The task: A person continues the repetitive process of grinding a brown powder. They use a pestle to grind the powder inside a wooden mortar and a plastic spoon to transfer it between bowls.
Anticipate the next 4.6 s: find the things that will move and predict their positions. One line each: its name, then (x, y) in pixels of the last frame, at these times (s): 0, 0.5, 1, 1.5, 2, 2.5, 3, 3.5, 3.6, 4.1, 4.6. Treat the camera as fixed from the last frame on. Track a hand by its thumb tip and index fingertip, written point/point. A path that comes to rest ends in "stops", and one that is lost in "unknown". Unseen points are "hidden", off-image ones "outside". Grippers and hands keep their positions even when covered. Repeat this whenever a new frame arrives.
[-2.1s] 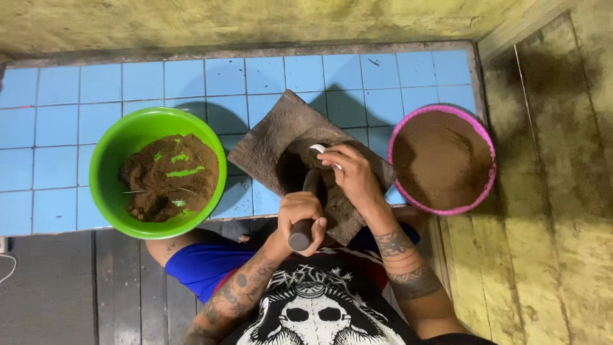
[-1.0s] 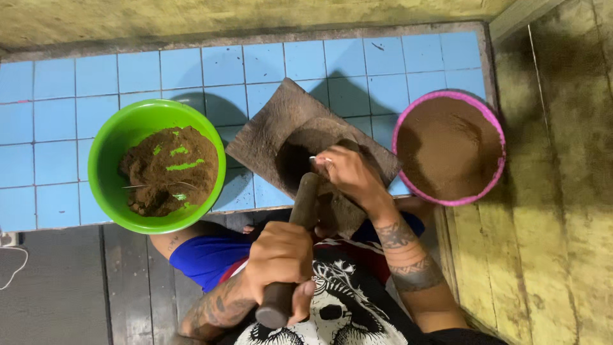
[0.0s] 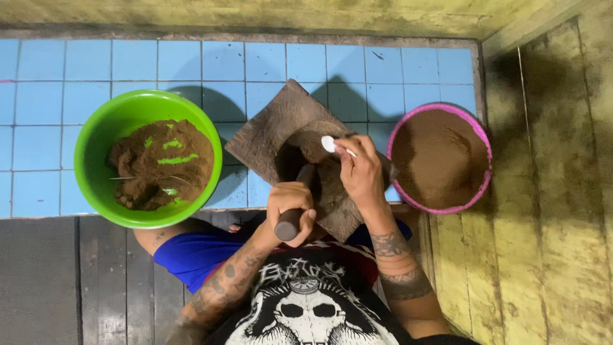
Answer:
dark wooden pestle: (298, 195) (297, 214) (305, 207) (309, 192) (298, 221) (297, 226) (310, 197) (305, 224) (309, 201) (301, 232) (309, 200)
white plastic spoon: (336, 147) (331, 152) (317, 165) (338, 141) (319, 157) (320, 155) (333, 146) (326, 159) (329, 151) (320, 162) (314, 161)
left hand: (316, 209)/(306, 221) (319, 240)/(305, 253) (326, 233)/(315, 239) (329, 208)/(317, 218) (322, 249)/(303, 259) (320, 255)/(303, 263) (331, 215)/(321, 224) (325, 257)/(313, 268) (330, 218)/(319, 227) (322, 267)/(305, 272) (328, 220)/(319, 230)
right hand: (340, 149)/(336, 145) (333, 148)/(327, 151) (325, 171)/(315, 173) (345, 142)/(338, 139) (324, 158)/(322, 159) (322, 167)/(317, 161) (339, 147)/(334, 148) (325, 157)/(324, 160) (338, 152)/(333, 154) (330, 158)/(319, 166) (323, 169)/(314, 167)

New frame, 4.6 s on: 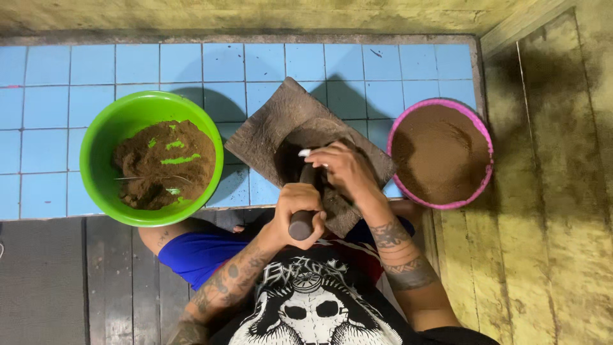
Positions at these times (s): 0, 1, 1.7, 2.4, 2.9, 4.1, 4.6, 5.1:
dark wooden pestle: (306, 194) (293, 230) (281, 230) (282, 223) (301, 203) (292, 189) (292, 210) (300, 202)
white plastic spoon: (310, 156) (318, 153) (316, 163) (312, 161) (323, 146) (312, 139) (319, 150) (317, 144)
left hand: (324, 213)/(316, 223) (313, 268)/(298, 274) (300, 261)/(287, 273) (300, 236)/(286, 252) (321, 219)/(312, 227) (309, 200)/(300, 211) (316, 225)/(301, 239) (322, 213)/(307, 225)
right hand: (319, 164)/(310, 162) (327, 152)/(319, 156) (319, 161)/(319, 166) (327, 166)/(313, 169) (332, 153)/(314, 148) (317, 135)/(310, 140) (317, 144)/(318, 153) (307, 149)/(304, 160)

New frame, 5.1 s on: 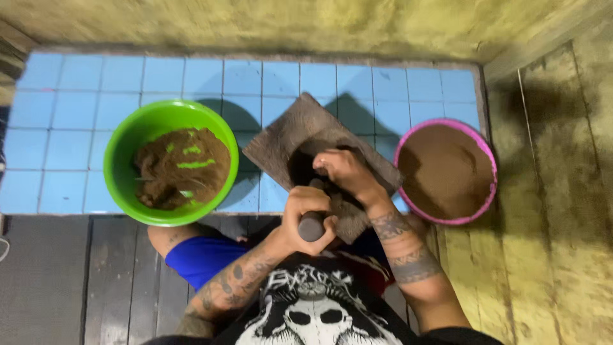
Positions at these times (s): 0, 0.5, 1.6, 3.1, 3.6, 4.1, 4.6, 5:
dark wooden pestle: (314, 205) (308, 196) (311, 202) (311, 198) (311, 198) (315, 211) (315, 208) (301, 194)
left hand: (334, 215)/(320, 227) (321, 204)/(312, 216) (328, 223)/(317, 231) (328, 211)/(319, 220) (327, 208)/(318, 218) (341, 226)/(318, 234) (334, 222)/(323, 231) (311, 201)/(303, 214)
right hand: (320, 159)/(315, 169) (340, 152)/(327, 154) (340, 146)/(331, 151) (335, 152)/(327, 155) (332, 152)/(325, 156) (322, 165)/(318, 171) (322, 161)/(317, 171) (342, 147)/(327, 150)

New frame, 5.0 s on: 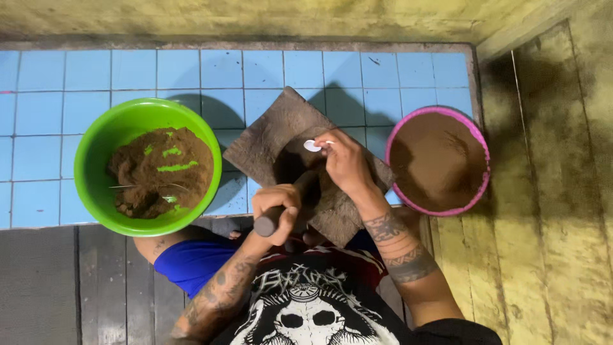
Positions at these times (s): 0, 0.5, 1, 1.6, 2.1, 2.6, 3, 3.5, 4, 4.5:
dark wooden pestle: (288, 199) (302, 214) (307, 214) (310, 216) (309, 209) (303, 204) (298, 209) (300, 204) (300, 201) (305, 204)
white plastic spoon: (319, 145) (313, 154) (313, 155) (318, 158) (315, 152) (313, 155) (317, 158) (315, 155) (315, 148) (316, 156)
left hand: (299, 206)/(292, 219) (326, 231)/(313, 239) (337, 234)/(313, 239) (337, 233)/(321, 241) (330, 228)/(311, 232) (329, 221)/(313, 233) (322, 225)/(311, 234) (318, 215)/(308, 223) (317, 210)/(307, 220) (324, 214)/(315, 221)
right hand: (331, 143)/(315, 146) (311, 151)/(307, 159) (322, 167)/(314, 168) (325, 160)/(310, 160) (320, 149)/(314, 151) (309, 153)/(309, 164) (313, 157)/(313, 163) (317, 152)/(311, 155) (320, 147)/(314, 151) (313, 153)/(313, 158)

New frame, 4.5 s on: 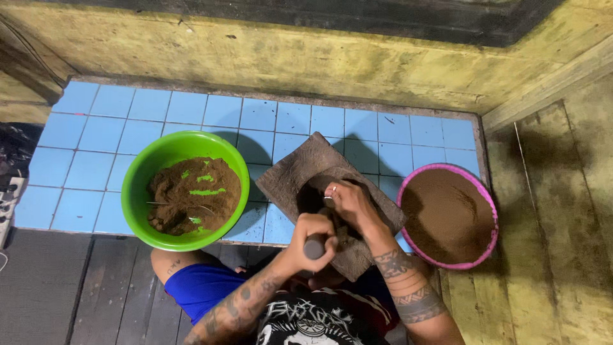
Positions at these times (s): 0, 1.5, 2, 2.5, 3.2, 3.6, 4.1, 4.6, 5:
dark wooden pestle: (320, 231) (324, 234) (319, 229) (323, 202) (320, 227) (319, 225) (310, 238) (320, 244) (318, 227)
left hand: (336, 242)/(328, 249) (347, 260)/(334, 260) (337, 246)/(328, 254) (343, 201)/(333, 211) (342, 232)/(329, 237) (339, 227)/(327, 239) (327, 239)/(313, 253) (343, 256)/(325, 264) (332, 239)/(323, 245)
right hand: (329, 190)/(328, 196) (328, 196)/(324, 203) (321, 193)/(324, 199) (329, 196)/(324, 194) (330, 179)/(329, 184) (326, 185)/(326, 192) (326, 190)/(327, 195) (327, 204)/(331, 213) (339, 181)/(333, 185)

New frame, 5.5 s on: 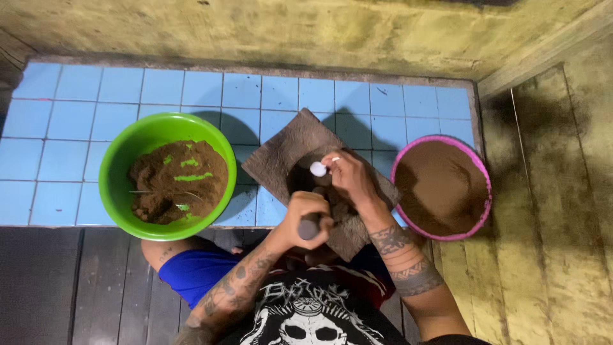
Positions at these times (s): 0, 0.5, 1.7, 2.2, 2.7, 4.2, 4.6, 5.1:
dark wooden pestle: (313, 211) (307, 225) (307, 225) (307, 219) (308, 216) (310, 216) (302, 217) (301, 226)
white plastic spoon: (324, 166) (319, 179) (321, 174) (319, 174) (324, 167) (321, 175) (324, 165) (320, 182)
left hand: (332, 222)/(321, 227) (327, 244)/(314, 254) (330, 239)/(310, 248) (324, 228)/(316, 237) (325, 224)/(313, 235) (327, 226)/(318, 237) (319, 229)/(310, 238) (320, 241)/(308, 254)
right hand: (331, 159)/(324, 163) (323, 181)/(318, 188) (319, 176)/(324, 184) (315, 173)/(313, 177) (328, 166)/(322, 166) (318, 173)/(317, 181) (334, 168)/(323, 169) (316, 179)/(317, 186)

